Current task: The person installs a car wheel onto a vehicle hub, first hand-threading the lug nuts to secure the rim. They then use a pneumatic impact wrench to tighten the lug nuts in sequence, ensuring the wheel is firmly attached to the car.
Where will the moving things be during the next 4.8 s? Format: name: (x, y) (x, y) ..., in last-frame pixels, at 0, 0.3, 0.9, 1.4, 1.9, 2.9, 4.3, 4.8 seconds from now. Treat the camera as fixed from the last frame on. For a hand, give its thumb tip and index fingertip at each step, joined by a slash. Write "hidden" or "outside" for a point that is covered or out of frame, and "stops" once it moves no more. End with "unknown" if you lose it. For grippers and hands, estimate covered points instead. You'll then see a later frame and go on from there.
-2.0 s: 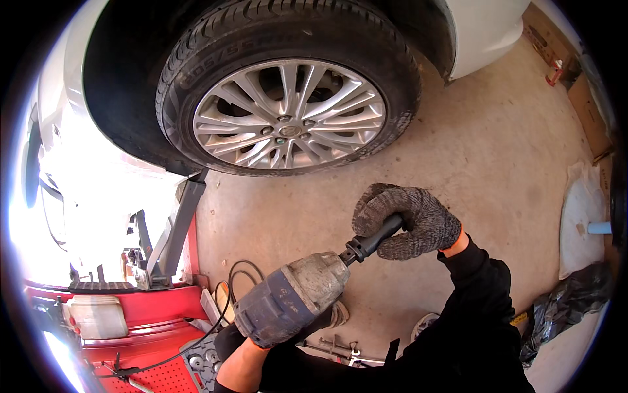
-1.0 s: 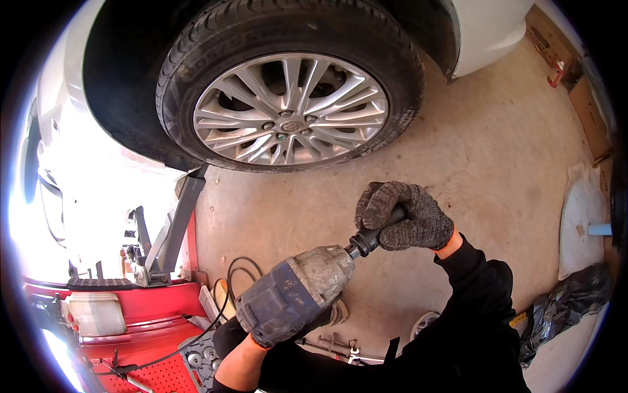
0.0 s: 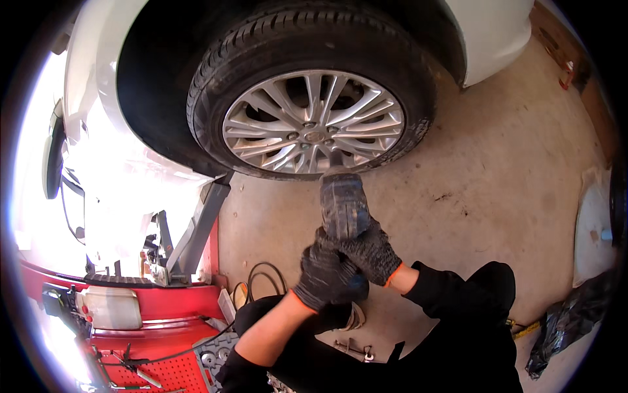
blue and grey impact wrench: (343, 211) (331, 200) (353, 199) (348, 192) (348, 195) (344, 197) (351, 218) (346, 207)
black deep socket: (336, 162) (317, 156) (332, 134) (329, 128) (329, 128) (332, 128) (345, 157) (342, 131)
left hand: (360, 260)/(346, 234) (319, 228)/(325, 223) (316, 144)/(328, 148) (312, 139)/(326, 139) (318, 134)/(329, 135) (317, 131)/(324, 138) (325, 158)/(338, 153) (317, 143)/(330, 140)
right hand: (323, 243)/(338, 214) (318, 222)/(336, 190) (364, 219)/(370, 195) (358, 213)/(362, 192) (359, 216)/(354, 196) (358, 215)/(354, 197) (349, 252)/(354, 228) (349, 249)/(353, 226)

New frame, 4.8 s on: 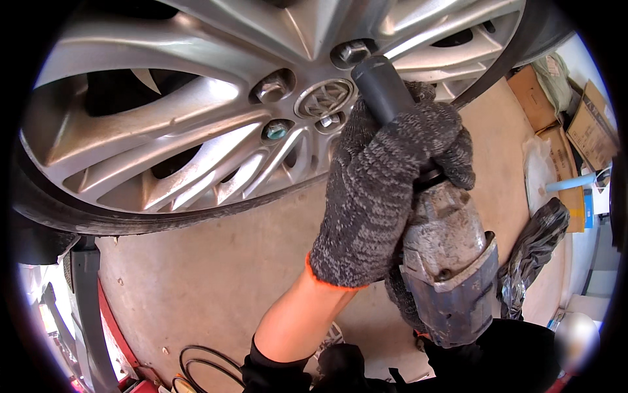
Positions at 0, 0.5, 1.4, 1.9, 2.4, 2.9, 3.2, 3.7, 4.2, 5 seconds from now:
blue and grey impact wrench: (448, 265) (444, 263) (452, 267) (433, 250) (426, 294) (385, 292) (378, 286) (372, 287) (417, 275) (405, 255)
black deep socket: (387, 95) (388, 88) (387, 76) (373, 78) (355, 151) (307, 128) (309, 114) (300, 106) (371, 139) (361, 131)
left hand: (437, 115)/(427, 111) (416, 97)/(422, 89) (410, 61)/(421, 70) (412, 81)/(435, 84) (420, 173)/(401, 151) (343, 155)/(352, 123) (328, 137)/(347, 104) (337, 122)/(353, 130) (419, 159)/(425, 168) (424, 151)/(419, 162)
right hand: (386, 315)/(381, 279) (384, 310)/(381, 274) (390, 309)/(386, 275) (387, 311)/(382, 276) (385, 312)/(379, 281) (358, 302)/(349, 267) (357, 305)/(348, 271) (356, 318)/(349, 287) (364, 295)/(368, 264) (391, 256)/(369, 225)

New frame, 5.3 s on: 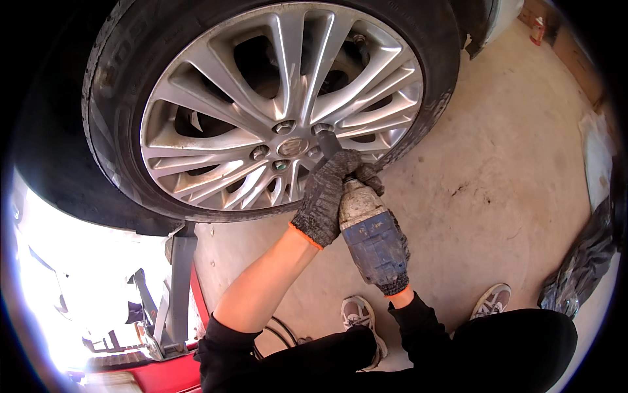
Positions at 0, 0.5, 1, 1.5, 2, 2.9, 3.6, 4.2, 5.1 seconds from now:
blue and grey impact wrench: (371, 234) (358, 228) (358, 233) (360, 227) (361, 225) (363, 223) (369, 291) (333, 266) (293, 246)
black deep socket: (330, 145) (324, 140) (327, 138) (328, 135) (328, 134) (328, 132) (365, 177) (285, 175) (266, 152)
left hand: (352, 158)/(359, 167) (340, 149)/(351, 149) (340, 147)/(348, 147) (342, 139)/(349, 143) (338, 137)/(348, 140) (342, 138)/(351, 144) (371, 173)/(386, 182) (302, 181)/(314, 189) (265, 160)/(268, 178)
right hand: (380, 231)/(371, 213) (362, 226)/(362, 210) (359, 253)/(352, 230) (357, 235)/(357, 216) (372, 223)/(362, 209) (365, 236)/(361, 214) (370, 268)/(366, 246) (341, 257)/(340, 238) (298, 254)/(309, 226)

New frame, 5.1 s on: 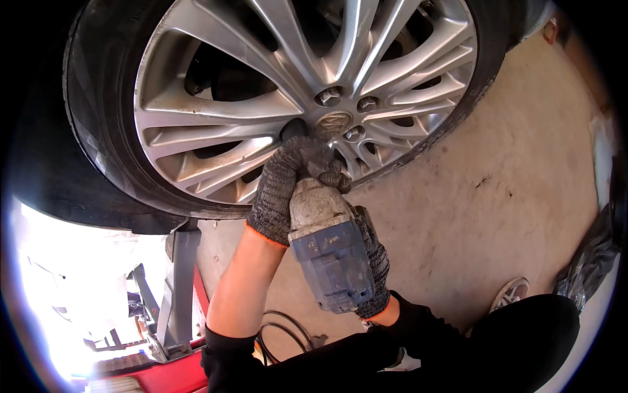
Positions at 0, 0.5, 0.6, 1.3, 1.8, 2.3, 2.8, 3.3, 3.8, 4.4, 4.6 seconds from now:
blue and grey impact wrench: (329, 246) (327, 241) (328, 241) (327, 240) (340, 293) (379, 261) (378, 268) (381, 262) (382, 236) (380, 232) (380, 231)
black deep socket: (295, 134) (293, 132) (294, 131) (293, 131) (298, 183) (340, 134) (341, 162) (352, 161) (350, 146) stops
left hand: (299, 142)/(303, 164) (294, 133)/(307, 149) (299, 130)/(307, 149) (298, 137)/(307, 154) (299, 170)/(318, 172) (370, 152)/(378, 161) (374, 174)/(372, 183) (380, 173)/(383, 178) (376, 154)/(373, 163) (368, 148)/(370, 159) (367, 147)/(372, 156)
right hand: (328, 253)/(341, 221) (327, 248)/(345, 203) (325, 248)/(341, 205) (326, 244)/(341, 203) (337, 275)/(337, 247) (374, 260)/(375, 236) (379, 253)/(368, 243) (390, 244)/(379, 232) (385, 231)/(382, 212) (381, 234)/(389, 205) (382, 230)/(388, 203)

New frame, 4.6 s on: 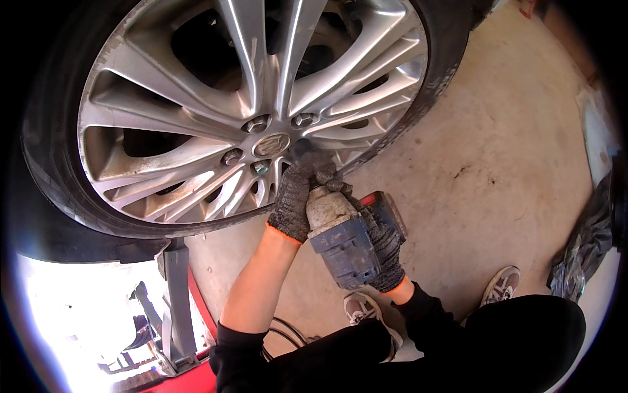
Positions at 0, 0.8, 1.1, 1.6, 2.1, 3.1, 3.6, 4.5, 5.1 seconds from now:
blue and grey impact wrench: (341, 238) (344, 230) (363, 264) (335, 261) (330, 264) (321, 263) (303, 261) (350, 258) (347, 258)
black deep socket: (302, 151) (305, 148) (319, 167) (285, 178) (284, 178) (279, 169) (273, 168) (307, 158) (314, 152)
left hand: (315, 156)/(320, 164) (318, 151)/(319, 164) (344, 174)/(349, 185) (299, 195)/(301, 199) (295, 197)/(302, 192) (286, 183)/(291, 181) (272, 189)/(277, 183) (300, 175)/(308, 175) (288, 175)/(302, 168)
right hand: (348, 234)/(353, 206) (356, 224)/(354, 200) (361, 248)/(355, 225) (351, 245)/(339, 232) (353, 248)/(341, 234) (334, 261)/(338, 230) (319, 254)/(324, 224) (352, 261)/(354, 229) (366, 251)/(363, 222)

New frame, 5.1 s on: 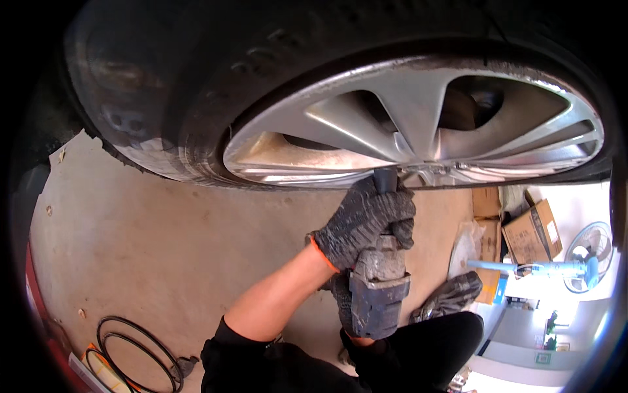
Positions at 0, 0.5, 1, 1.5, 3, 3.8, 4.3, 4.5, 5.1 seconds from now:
blue and grey impact wrench: (379, 287) (381, 273) (357, 263) (352, 257) (387, 308) (385, 283) (391, 281) (392, 279) (399, 283)
black deep socket: (386, 180) (380, 170) (366, 158) (361, 155) (416, 197) (431, 170) (439, 169) (437, 167) (442, 171)
left hand: (413, 201)/(409, 198) (414, 188)/(412, 195) (400, 182)/(398, 192) (396, 177)/(393, 188) (454, 245)/(441, 240) (456, 199)/(455, 211) (464, 196)/(454, 205) (463, 195)/(453, 199) (467, 197)/(457, 205)
right hand: (340, 280)/(361, 254) (334, 271)/(350, 249) (315, 266)/(322, 248) (353, 255)/(337, 235) (368, 294)/(345, 275) (356, 287)/(350, 253) (366, 284)/(363, 243) (359, 287)/(366, 242) (368, 293)/(373, 245)

